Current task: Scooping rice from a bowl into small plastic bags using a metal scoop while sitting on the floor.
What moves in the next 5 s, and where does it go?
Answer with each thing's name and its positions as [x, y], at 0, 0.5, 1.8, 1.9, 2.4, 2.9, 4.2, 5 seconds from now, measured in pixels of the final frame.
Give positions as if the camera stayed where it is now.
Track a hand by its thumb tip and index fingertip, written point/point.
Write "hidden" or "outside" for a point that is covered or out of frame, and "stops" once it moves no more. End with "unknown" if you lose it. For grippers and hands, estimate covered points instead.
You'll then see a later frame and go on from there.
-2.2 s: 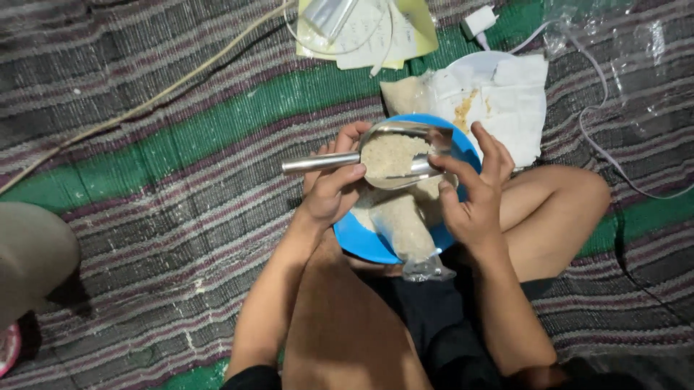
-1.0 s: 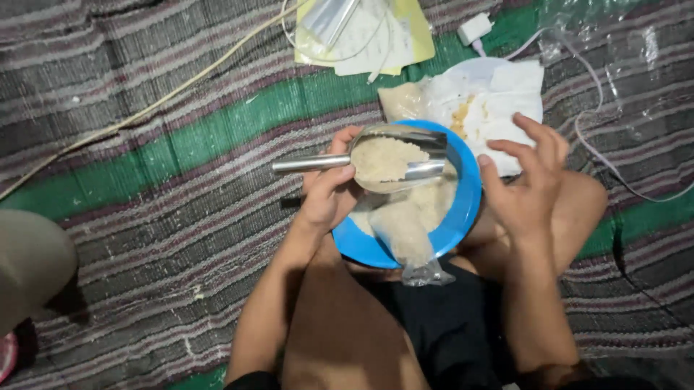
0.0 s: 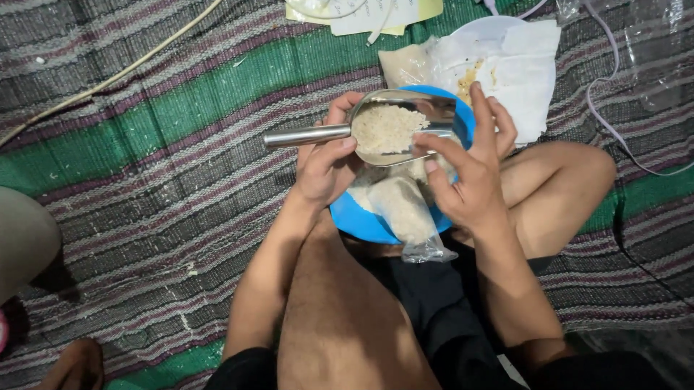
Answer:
metal scoop with rice: [378, 129] [380, 127] [385, 120] [385, 122] [386, 122] [392, 123] [384, 128] [388, 131]
right hand: [425, 158]/[414, 135] [446, 144]/[438, 124] [521, 92]/[524, 85] [531, 89]/[532, 82] [498, 119]/[498, 107] [432, 142]/[429, 124] [413, 130]/[417, 119] [414, 135]/[417, 124]

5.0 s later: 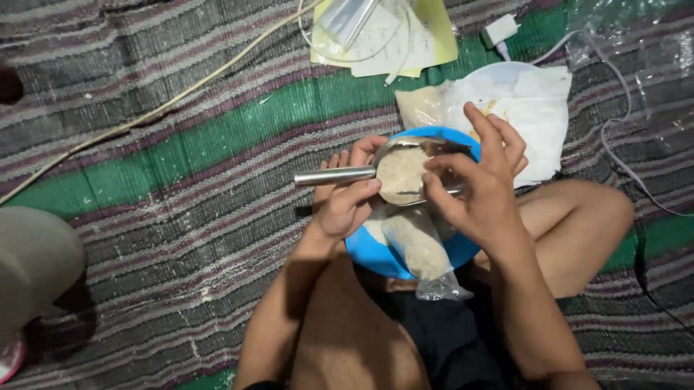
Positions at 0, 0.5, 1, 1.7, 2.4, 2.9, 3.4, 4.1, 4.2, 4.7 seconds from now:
right hand: [425, 174]/[428, 164] [421, 175]/[427, 171] [427, 176]/[429, 173] [516, 160]/[531, 159] [470, 181]/[475, 169] [413, 178]/[422, 159] [411, 173]/[421, 164] [431, 183]/[436, 169] [428, 178]/[433, 170] [406, 192]/[408, 179]

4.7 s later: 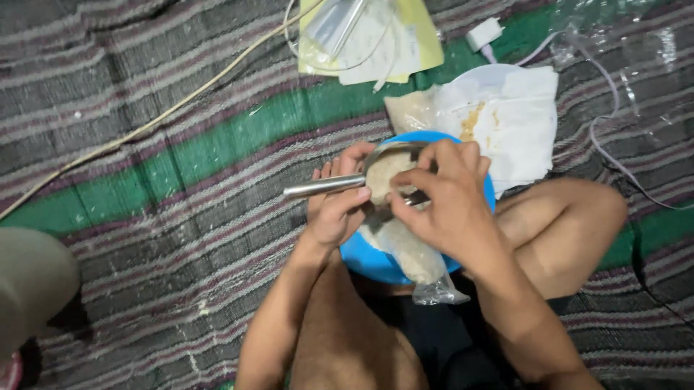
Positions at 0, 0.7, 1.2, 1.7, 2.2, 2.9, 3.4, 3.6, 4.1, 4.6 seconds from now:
left hand: [363, 193]/[372, 149] [363, 196]/[370, 151] [351, 197]/[365, 151] [361, 195]/[372, 153] [354, 196]/[365, 152] stops
right hand: [394, 198]/[396, 185] [391, 198]/[392, 190] [392, 195]/[396, 188] [383, 205]/[373, 181] [395, 213]/[384, 195] [385, 215]/[370, 188] [403, 208]/[388, 188] [401, 212]/[383, 195] [394, 213]/[375, 192] [398, 216]/[382, 190]

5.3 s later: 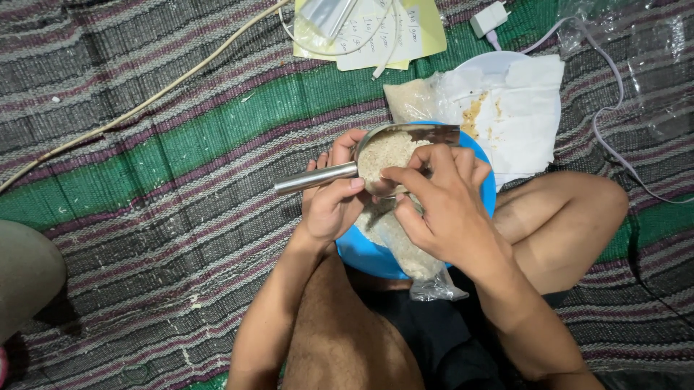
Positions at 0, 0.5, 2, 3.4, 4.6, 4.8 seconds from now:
left hand: [355, 184]/[366, 133] [356, 186]/[363, 132] [355, 185]/[365, 133] [375, 186]/[376, 145] [359, 176]/[367, 127] [357, 174]/[366, 126]
right hand: [402, 201]/[385, 173] [410, 198]/[397, 176] [406, 205]/[399, 173] [418, 201]/[416, 193] [479, 117]/[491, 105] [480, 114]/[498, 98]

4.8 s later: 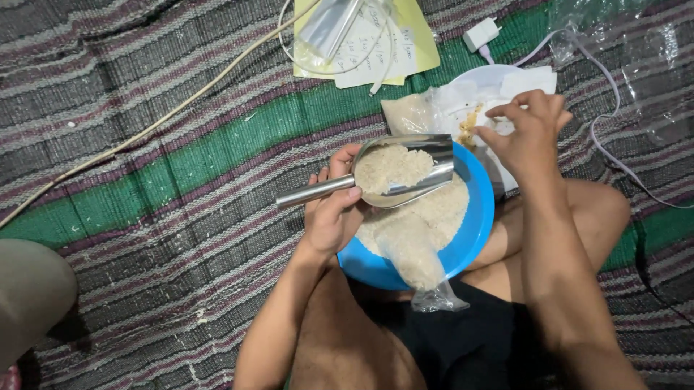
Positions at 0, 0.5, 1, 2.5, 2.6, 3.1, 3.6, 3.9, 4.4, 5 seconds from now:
right hand: [474, 132]/[490, 116] [412, 189]/[412, 152] [398, 216]/[385, 184] [374, 181]/[378, 172] [374, 180]/[377, 170] [373, 183]/[377, 170] [373, 183]/[381, 175] [389, 180]/[393, 173] [417, 171]/[411, 166] [426, 172]/[422, 170]

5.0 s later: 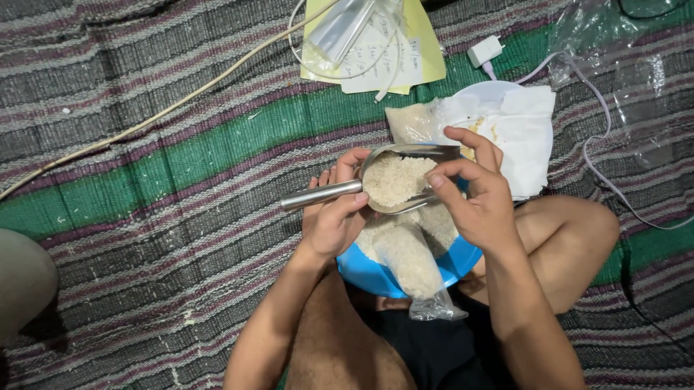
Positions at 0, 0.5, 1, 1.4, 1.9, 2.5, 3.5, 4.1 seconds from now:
right hand: [429, 177]/[426, 175] [492, 156]/[503, 156] [489, 149]/[491, 144] [498, 173]/[497, 163] [389, 193]/[395, 182] [385, 190]/[393, 185] [440, 176]/[451, 176] [515, 160]/[522, 148]

